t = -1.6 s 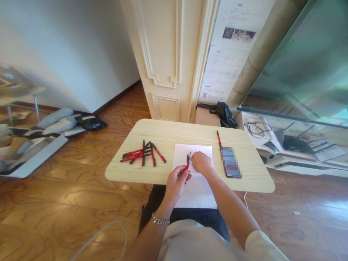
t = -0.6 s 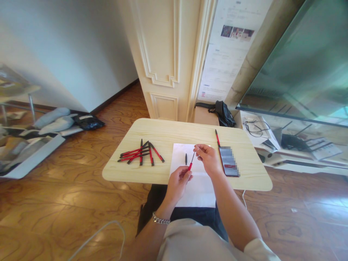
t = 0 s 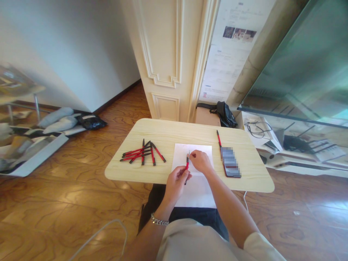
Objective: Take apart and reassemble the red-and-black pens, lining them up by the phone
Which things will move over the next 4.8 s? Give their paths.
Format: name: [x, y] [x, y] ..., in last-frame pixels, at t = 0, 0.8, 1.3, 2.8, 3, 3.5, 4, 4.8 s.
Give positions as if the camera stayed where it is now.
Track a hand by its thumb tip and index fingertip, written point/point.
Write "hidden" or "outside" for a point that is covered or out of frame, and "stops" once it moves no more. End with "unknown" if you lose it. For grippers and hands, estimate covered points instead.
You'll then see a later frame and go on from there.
red-and-black pen: [186, 173] [190, 170] [190, 170] [192, 172] [193, 170] [194, 172] stops
black pen grip tip: [188, 158] [199, 145] [199, 146] [195, 156] [195, 156] stops
left hand: [188, 171]/[189, 169] [192, 172]/[192, 170] [193, 173]/[192, 171] [195, 172]/[194, 171] [196, 172]/[193, 171] [196, 172]/[196, 171] stops
right hand: [189, 154]/[190, 157] [201, 142]/[199, 143] [201, 143]/[199, 144] [196, 157]/[194, 156] [194, 158]/[193, 159] [198, 155]/[194, 156] [197, 157]/[196, 158] [197, 157]/[193, 158]

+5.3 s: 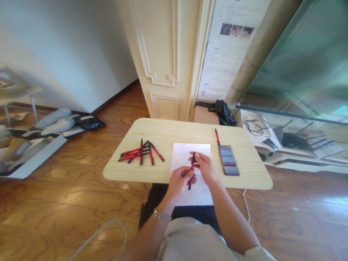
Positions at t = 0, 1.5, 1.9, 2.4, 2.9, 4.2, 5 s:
red-and-black pen: [192, 171] [182, 161] [201, 158] [213, 160] [213, 159] [199, 145] [206, 143]
left hand: [195, 171]/[194, 171] [188, 162]/[187, 161] [195, 168]/[193, 162] [186, 166]/[184, 164] [186, 166]/[185, 161] [187, 159]/[186, 149] [186, 159]/[186, 150]
right hand: [196, 155]/[191, 155] [193, 165]/[193, 164] [214, 151]/[210, 152] [224, 147]/[220, 154] [225, 146]/[220, 152] [193, 145]/[192, 146] [200, 140]/[199, 143]

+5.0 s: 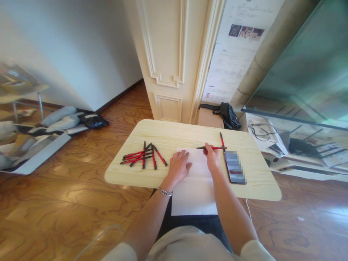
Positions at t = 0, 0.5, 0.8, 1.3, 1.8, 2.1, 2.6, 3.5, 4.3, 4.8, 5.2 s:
red-and-black pen: [212, 148] [215, 156] [216, 160] [213, 158] [201, 166] [212, 167] [229, 140] [225, 141] stops
left hand: [190, 163]/[190, 154] [191, 162]/[189, 155] [191, 160]/[191, 155] [204, 174]/[205, 173] [199, 162]/[199, 162] [211, 160]/[210, 162] [207, 170]/[206, 167] [205, 173]/[205, 170] [168, 165]/[168, 164] [137, 163]/[140, 160] [139, 162]/[141, 161]
right hand: [205, 145]/[204, 147] [228, 146]/[215, 151] [224, 148]/[218, 154] [225, 147]/[222, 148] [208, 172]/[206, 169] [212, 169]/[209, 168] [229, 140]/[229, 140] [224, 141]/[225, 142] [225, 138]/[226, 139] [206, 161]/[205, 160] [209, 165]/[208, 163]

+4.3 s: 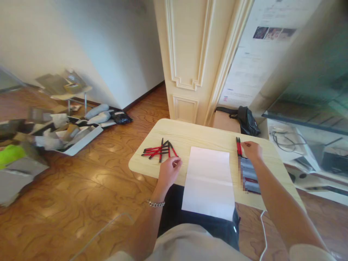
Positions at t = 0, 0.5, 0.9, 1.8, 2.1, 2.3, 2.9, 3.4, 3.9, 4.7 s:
red-and-black pen: [152, 154] [155, 154] [155, 153] [209, 169] [210, 170] [209, 170] [210, 169] [210, 170] [209, 170] [208, 174]
left hand: [182, 162]/[182, 160] [156, 156]/[158, 154] [157, 155]/[159, 155] [206, 166]/[205, 164] [202, 170]/[202, 168] [201, 170]/[201, 169] [197, 170]/[197, 169] [197, 169]/[198, 168] [209, 166]/[211, 170] [211, 172]/[209, 181]
right hand: [241, 143]/[243, 144] [219, 163]/[218, 162] [222, 167]/[221, 165] [209, 169]/[208, 166] [209, 168]/[210, 166] [209, 168]/[210, 169] [222, 168]/[220, 169] [206, 161]/[211, 163] [213, 161]/[208, 162] [211, 160]/[207, 167]

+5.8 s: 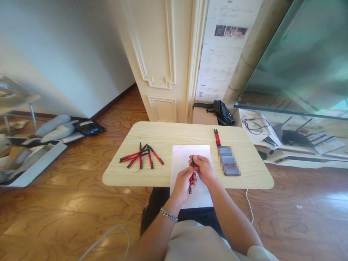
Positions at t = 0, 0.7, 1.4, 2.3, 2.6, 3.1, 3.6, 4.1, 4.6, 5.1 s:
red-and-black pen: [191, 176] [191, 176] [191, 176] [190, 176] [190, 176] [189, 184] [183, 186] [187, 183] [187, 184] [190, 186]
black pen grip tip: hidden hidden hidden [191, 159] [191, 159] [196, 152] [188, 158] stops
thin pen ink refill: hidden hidden hidden hidden hidden [192, 163] [185, 164] [188, 164] [192, 163] [196, 162]
left hand: [193, 167]/[195, 174] [193, 168]/[195, 174] [193, 168]/[195, 172] [193, 168]/[195, 171] [192, 169]/[194, 169] [193, 172]/[195, 172] [186, 172]/[188, 171] [190, 171]/[192, 170] [189, 171]/[191, 171] [194, 173]/[196, 172]
right hand: [195, 156]/[191, 159] [193, 157]/[191, 159] [192, 157]/[190, 160] [193, 156]/[189, 157] [193, 157]/[189, 157] [197, 148]/[194, 149] [187, 159]/[188, 160] [190, 161]/[189, 164] [192, 159]/[194, 162] [197, 158]/[195, 161]

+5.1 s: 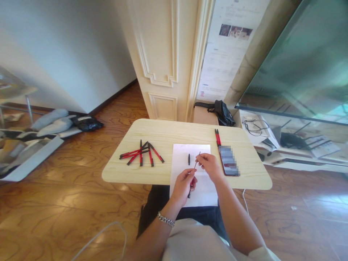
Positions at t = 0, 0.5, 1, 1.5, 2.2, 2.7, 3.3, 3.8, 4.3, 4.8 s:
red-and-black pen: [191, 185] [189, 181] [193, 177] [196, 180] [195, 178] [199, 173] [204, 159] stops
left hand: [195, 172]/[197, 171] [192, 171]/[193, 167] [196, 168]/[192, 163] [199, 170]/[195, 164] [196, 169]/[197, 169] [199, 166]/[198, 166] [191, 167]/[190, 167] [188, 168]/[187, 169] [192, 170]/[190, 170] [195, 169]/[194, 169]
right hand: [198, 157]/[196, 160] [196, 156]/[197, 158] [198, 165]/[192, 167] [199, 166]/[195, 166] [203, 155]/[200, 156] [199, 171]/[198, 169] [204, 158]/[204, 159] [209, 159]/[208, 159] [203, 156]/[205, 158] [206, 156]/[206, 159]

